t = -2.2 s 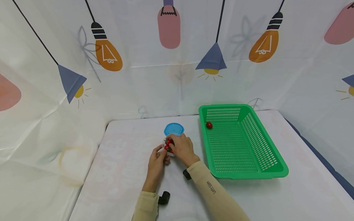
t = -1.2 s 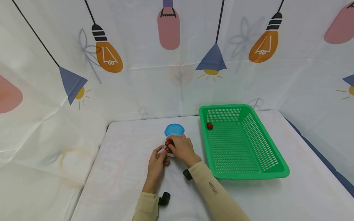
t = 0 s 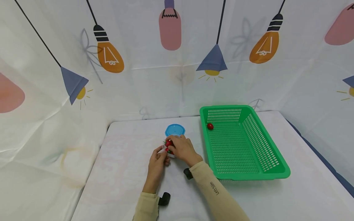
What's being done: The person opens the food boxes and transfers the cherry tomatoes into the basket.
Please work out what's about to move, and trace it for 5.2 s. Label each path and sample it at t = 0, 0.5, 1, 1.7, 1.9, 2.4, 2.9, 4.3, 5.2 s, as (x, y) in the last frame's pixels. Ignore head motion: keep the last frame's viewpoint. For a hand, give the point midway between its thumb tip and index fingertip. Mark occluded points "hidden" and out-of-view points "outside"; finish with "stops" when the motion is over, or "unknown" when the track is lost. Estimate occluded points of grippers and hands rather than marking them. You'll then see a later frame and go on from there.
red cherry tomato: (169, 142) (169, 141) (167, 138) (172, 129) (176, 126) (186, 117) (197, 112) (215, 121) (218, 125)
right hand: (167, 145) (166, 142) (165, 140) (171, 129) (174, 126) (185, 118) (196, 113) (216, 122) (219, 127)

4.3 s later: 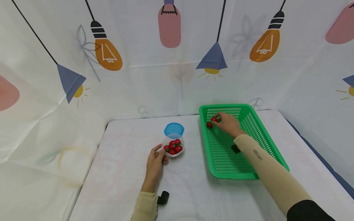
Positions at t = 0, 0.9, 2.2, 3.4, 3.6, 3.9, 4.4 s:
right hand: (215, 121) (219, 126) (219, 123) (196, 124) (191, 127) (182, 133) (175, 136)

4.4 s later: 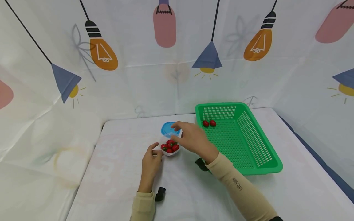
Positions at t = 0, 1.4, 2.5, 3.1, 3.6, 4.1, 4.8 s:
right hand: (171, 134) (172, 149) (174, 149) (171, 151) (171, 152) (169, 152) (169, 150)

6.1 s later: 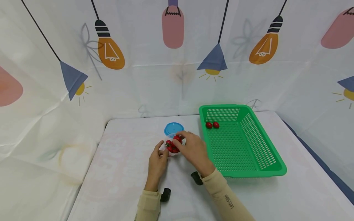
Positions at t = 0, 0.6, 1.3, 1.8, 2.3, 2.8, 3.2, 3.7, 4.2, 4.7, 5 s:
red cherry tomato: (178, 139) (185, 132) (196, 123) (211, 116) (221, 114) (224, 115) (225, 117) (224, 121) stops
right hand: (175, 139) (182, 132) (194, 123) (209, 116) (220, 114) (224, 115) (223, 118) (224, 123) stops

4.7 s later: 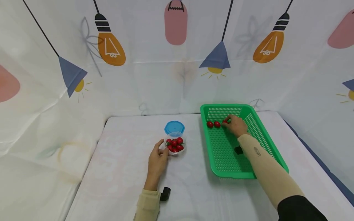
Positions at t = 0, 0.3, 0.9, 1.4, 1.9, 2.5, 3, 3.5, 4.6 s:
right hand: (226, 124) (226, 124) (226, 124) (226, 123) (226, 124) (227, 122) (224, 117) (217, 113) (202, 111)

